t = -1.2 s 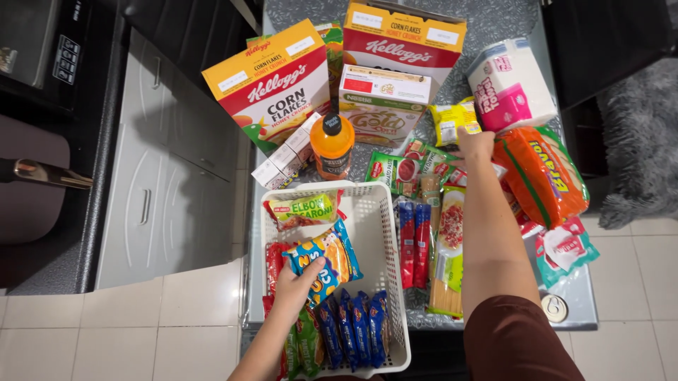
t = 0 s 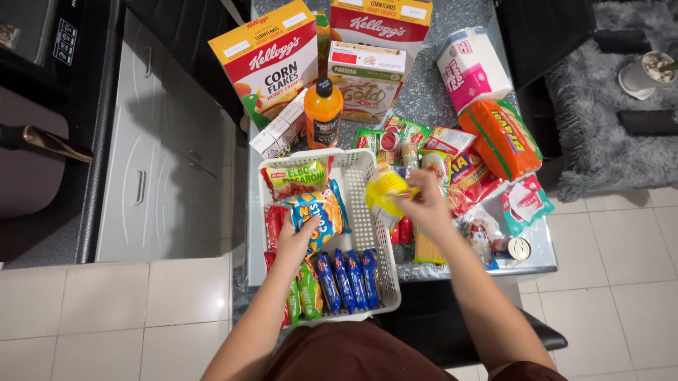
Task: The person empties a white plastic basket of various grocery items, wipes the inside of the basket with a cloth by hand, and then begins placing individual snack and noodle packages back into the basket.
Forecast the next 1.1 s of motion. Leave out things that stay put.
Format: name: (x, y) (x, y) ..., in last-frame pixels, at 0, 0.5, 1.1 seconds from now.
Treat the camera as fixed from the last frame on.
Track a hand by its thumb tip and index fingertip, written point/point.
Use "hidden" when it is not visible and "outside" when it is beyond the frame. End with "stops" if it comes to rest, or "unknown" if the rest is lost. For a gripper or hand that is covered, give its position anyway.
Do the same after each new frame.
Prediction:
blue and orange snack bag: (317, 215) (302, 217) (317, 224)
yellow snack bag: (387, 192) (335, 230) (336, 216)
left hand: (317, 217)/(308, 205) (312, 228)/(307, 212) (325, 229)/(309, 215)
right hand: (398, 198)/(409, 172) (335, 267)/(332, 242) (333, 230)/(347, 211)

